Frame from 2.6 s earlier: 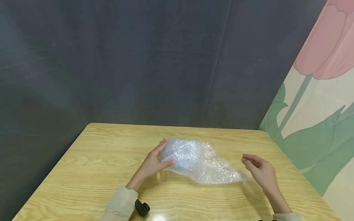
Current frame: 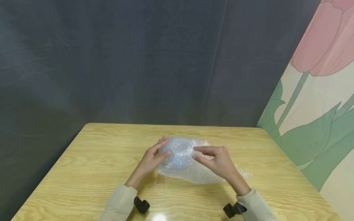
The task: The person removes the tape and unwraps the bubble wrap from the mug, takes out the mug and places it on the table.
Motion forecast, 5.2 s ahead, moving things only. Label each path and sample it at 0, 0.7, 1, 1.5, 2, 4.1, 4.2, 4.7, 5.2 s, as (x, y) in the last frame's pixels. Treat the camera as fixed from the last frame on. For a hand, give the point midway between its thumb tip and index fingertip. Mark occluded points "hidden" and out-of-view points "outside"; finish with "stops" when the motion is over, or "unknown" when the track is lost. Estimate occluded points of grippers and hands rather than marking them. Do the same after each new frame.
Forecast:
clear bubble wrap sheet: (191, 162) (191, 163) (190, 164) (191, 165) (193, 168) (191, 173) stops
right hand: (197, 154) (199, 161) (198, 168) (197, 179) (198, 197) unknown

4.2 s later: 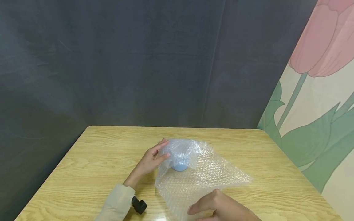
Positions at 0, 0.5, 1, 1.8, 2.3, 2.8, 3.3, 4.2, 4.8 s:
left hand: (173, 148) (172, 147) (172, 146) (172, 143) (171, 142) (176, 141) (183, 140) (181, 139) (171, 136)
right hand: (195, 220) (201, 189) (203, 166) (204, 140) (196, 146) (193, 150) (191, 151) (190, 152) unknown

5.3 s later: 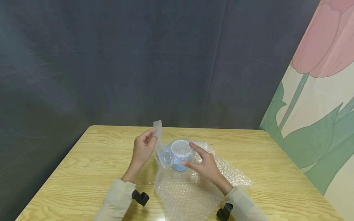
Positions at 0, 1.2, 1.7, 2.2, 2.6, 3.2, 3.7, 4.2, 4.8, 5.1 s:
left hand: (160, 132) (141, 133) (134, 136) (129, 137) (128, 139) (127, 144) (127, 147) (127, 146) stops

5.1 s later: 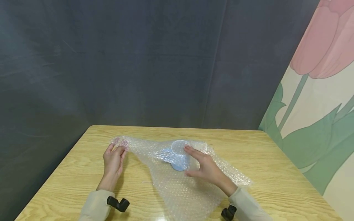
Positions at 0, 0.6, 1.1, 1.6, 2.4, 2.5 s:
left hand: (125, 143) (124, 142) (123, 141) (123, 135) (124, 131) unknown
right hand: (188, 161) (189, 164) (191, 156) (193, 147) (196, 132) unknown

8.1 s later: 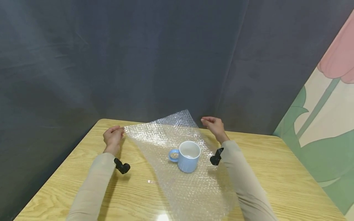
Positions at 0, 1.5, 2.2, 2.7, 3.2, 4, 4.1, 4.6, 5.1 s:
light blue mug: (189, 157) (189, 157) (189, 157) (189, 157) (189, 157) (188, 157) (188, 157) (189, 153) (185, 149)
left hand: (125, 127) (156, 126) (171, 140) (178, 147) (179, 150) (181, 152) (181, 152) (183, 146) (178, 142)
right hand: (206, 119) (208, 128) (201, 144) (198, 150) (196, 150) (194, 152) (194, 152) (195, 148) (191, 144)

